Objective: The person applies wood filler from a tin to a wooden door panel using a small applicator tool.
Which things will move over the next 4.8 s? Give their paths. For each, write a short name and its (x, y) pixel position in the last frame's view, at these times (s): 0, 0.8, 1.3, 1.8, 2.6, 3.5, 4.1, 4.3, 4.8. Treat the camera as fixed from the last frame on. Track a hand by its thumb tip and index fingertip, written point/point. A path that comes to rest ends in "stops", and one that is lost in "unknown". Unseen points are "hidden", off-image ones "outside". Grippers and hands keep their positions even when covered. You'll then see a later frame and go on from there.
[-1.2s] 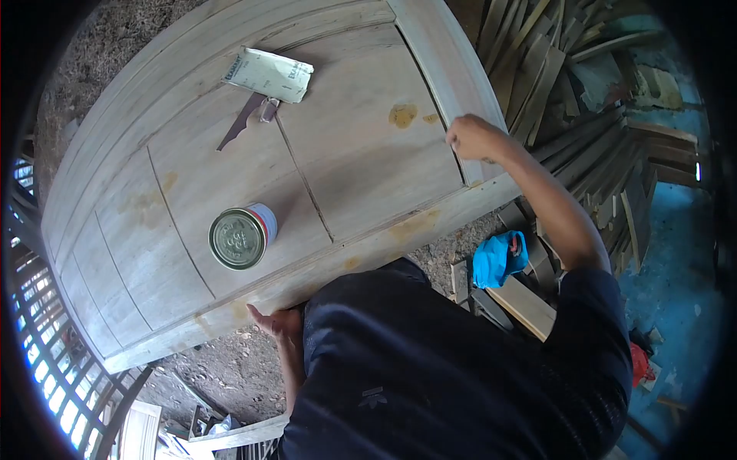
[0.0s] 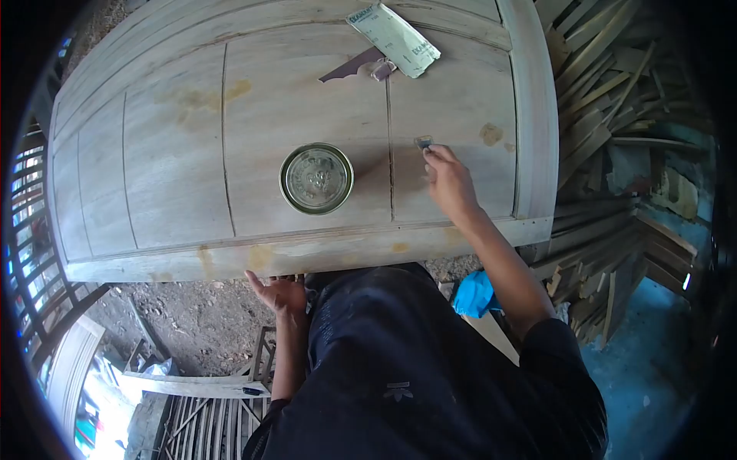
putty knife with wooden handle: (428, 153) (429, 154) (442, 150) (463, 148) (472, 154) (469, 167) (491, 173) (489, 175) (483, 189)
left hand: (246, 272)/(271, 252) (217, 274)/(255, 248) stops
right hand: (433, 167)/(427, 151) (433, 158)/(432, 150) (443, 145)/(440, 135) (453, 159)/(452, 155) (464, 165)/(461, 158) (471, 161)/(469, 150) (486, 178)/(480, 168) (487, 169)/(483, 158) (474, 173)/(472, 165)

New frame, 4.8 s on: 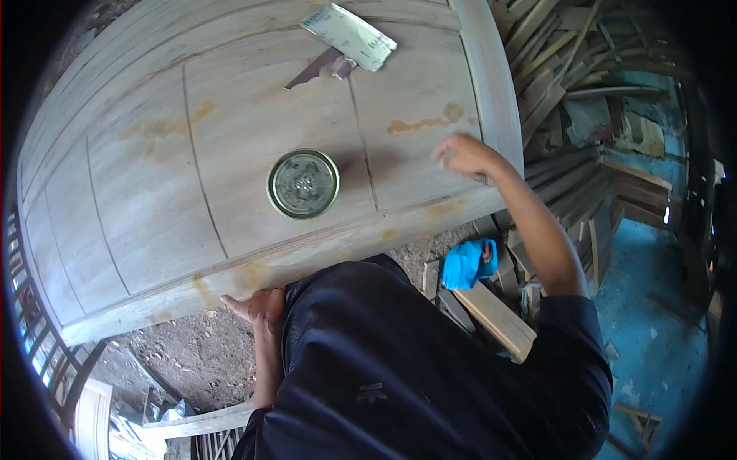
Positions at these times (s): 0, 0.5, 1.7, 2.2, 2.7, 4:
putty knife with wooden handle: (456, 164) (382, 155) (398, 140) (395, 144) (386, 205) (493, 295)
left hand: (218, 295)/(245, 264) (219, 297)/(249, 264) (217, 295)/(246, 265) (218, 294)/(245, 264) (217, 295)/(243, 260) (291, 303)/(298, 283)
right hand: (445, 151)/(441, 144) (389, 162)/(381, 150) (392, 152)/(387, 145) (395, 150)/(386, 141) (390, 208)/(378, 197) (502, 292)/(496, 274)

